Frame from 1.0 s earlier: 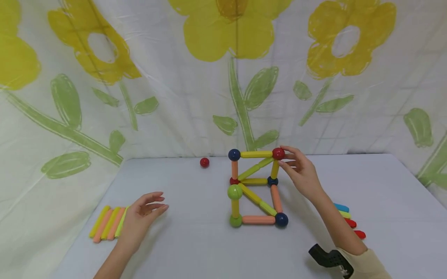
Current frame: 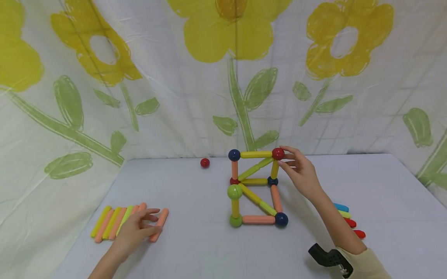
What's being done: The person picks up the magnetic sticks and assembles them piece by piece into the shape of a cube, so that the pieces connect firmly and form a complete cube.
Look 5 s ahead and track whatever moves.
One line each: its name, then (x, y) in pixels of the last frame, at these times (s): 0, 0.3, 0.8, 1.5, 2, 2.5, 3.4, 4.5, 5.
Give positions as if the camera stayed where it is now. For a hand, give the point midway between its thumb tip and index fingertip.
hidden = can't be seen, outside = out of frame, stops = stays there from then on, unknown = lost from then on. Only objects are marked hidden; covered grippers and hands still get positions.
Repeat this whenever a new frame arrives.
long peach magnetic stick: (159, 225) (164, 225) (186, 214) (222, 173) (232, 172) (236, 172) (234, 172) (246, 160) (246, 160)
left hand: (157, 219) (162, 218) (182, 205) (215, 168) (225, 170) (230, 170) (228, 171) (238, 191) (231, 184)
right hand: (276, 155) (276, 155) (276, 155) (276, 155) (276, 155) (276, 155) (276, 155) (267, 178) (273, 182)

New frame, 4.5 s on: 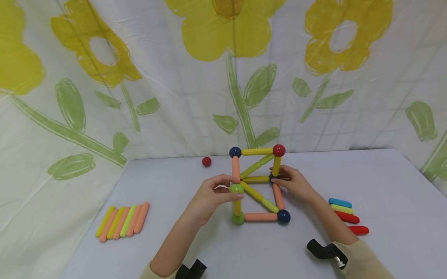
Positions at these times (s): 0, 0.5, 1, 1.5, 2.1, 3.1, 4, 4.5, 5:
long peach magnetic stick: (142, 218) (142, 218) (142, 218) (142, 218) hidden (151, 218) (162, 216) (164, 215) (195, 190)
short blue magnetic stick: (340, 203) (340, 203) (340, 203) (340, 203) (340, 203) (336, 202) (337, 202) (341, 196) (335, 165)
left hand: (239, 189) (232, 182) (225, 165) (222, 163) (189, 176) (152, 203) (165, 213) (168, 207) (198, 187)
right hand: (268, 176) (275, 180) (285, 200) (285, 206) (326, 193) (337, 201) (335, 202) (338, 196) (330, 166)

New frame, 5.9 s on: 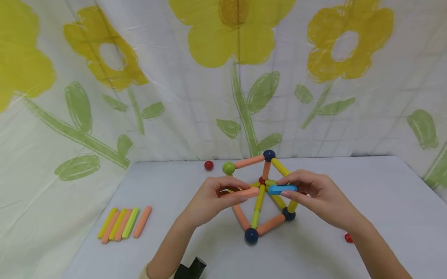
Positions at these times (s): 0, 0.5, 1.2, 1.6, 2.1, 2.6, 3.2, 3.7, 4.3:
short blue magnetic stick: (283, 190) (278, 193) (276, 179) (263, 174) (254, 177) (255, 175) (257, 174) (260, 174) (262, 175)
left hand: (246, 193) (250, 197) (241, 194) (231, 192) (219, 169) (227, 165) stops
right hand: (278, 190) (274, 194) (273, 179) (260, 171) (250, 174) (252, 171) (254, 170) (257, 170) (259, 172)

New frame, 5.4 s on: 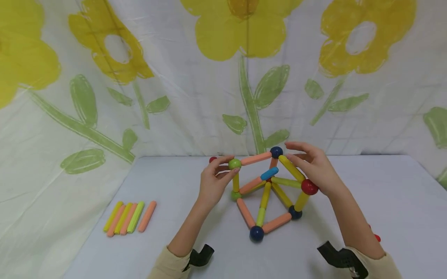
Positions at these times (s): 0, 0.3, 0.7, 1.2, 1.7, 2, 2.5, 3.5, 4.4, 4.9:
long peach magnetic stick: (251, 185) (251, 185) (251, 185) (251, 185) (254, 183) (255, 182) (254, 177) stops
short blue magnetic stick: (270, 174) (270, 174) (270, 174) (270, 174) (270, 174) (270, 174) (266, 168) (264, 165) stops
left hand: (234, 164) (234, 164) (234, 164) (251, 172) (264, 176) (264, 176) (261, 172) stops
right hand: (284, 150) (278, 149) (276, 149) stops

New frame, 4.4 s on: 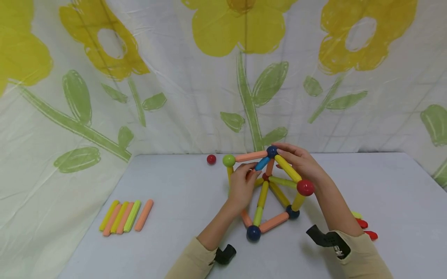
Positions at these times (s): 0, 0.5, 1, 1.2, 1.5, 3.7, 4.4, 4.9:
left hand: (258, 168) (257, 167) (252, 163) (227, 150) (226, 153) (226, 176) (205, 179) (145, 191)
right hand: (273, 148) (273, 149) (272, 149) (272, 149) (272, 149) (284, 185) (288, 186) unknown

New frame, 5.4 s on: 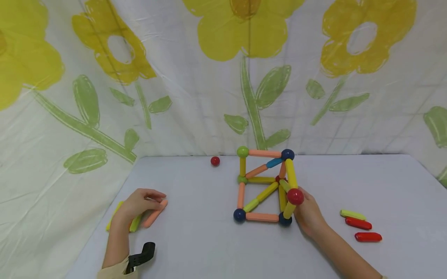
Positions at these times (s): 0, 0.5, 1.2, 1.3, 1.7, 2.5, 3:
long peach magnetic stick: hidden (165, 207) (208, 190) (217, 191) (239, 200) stops

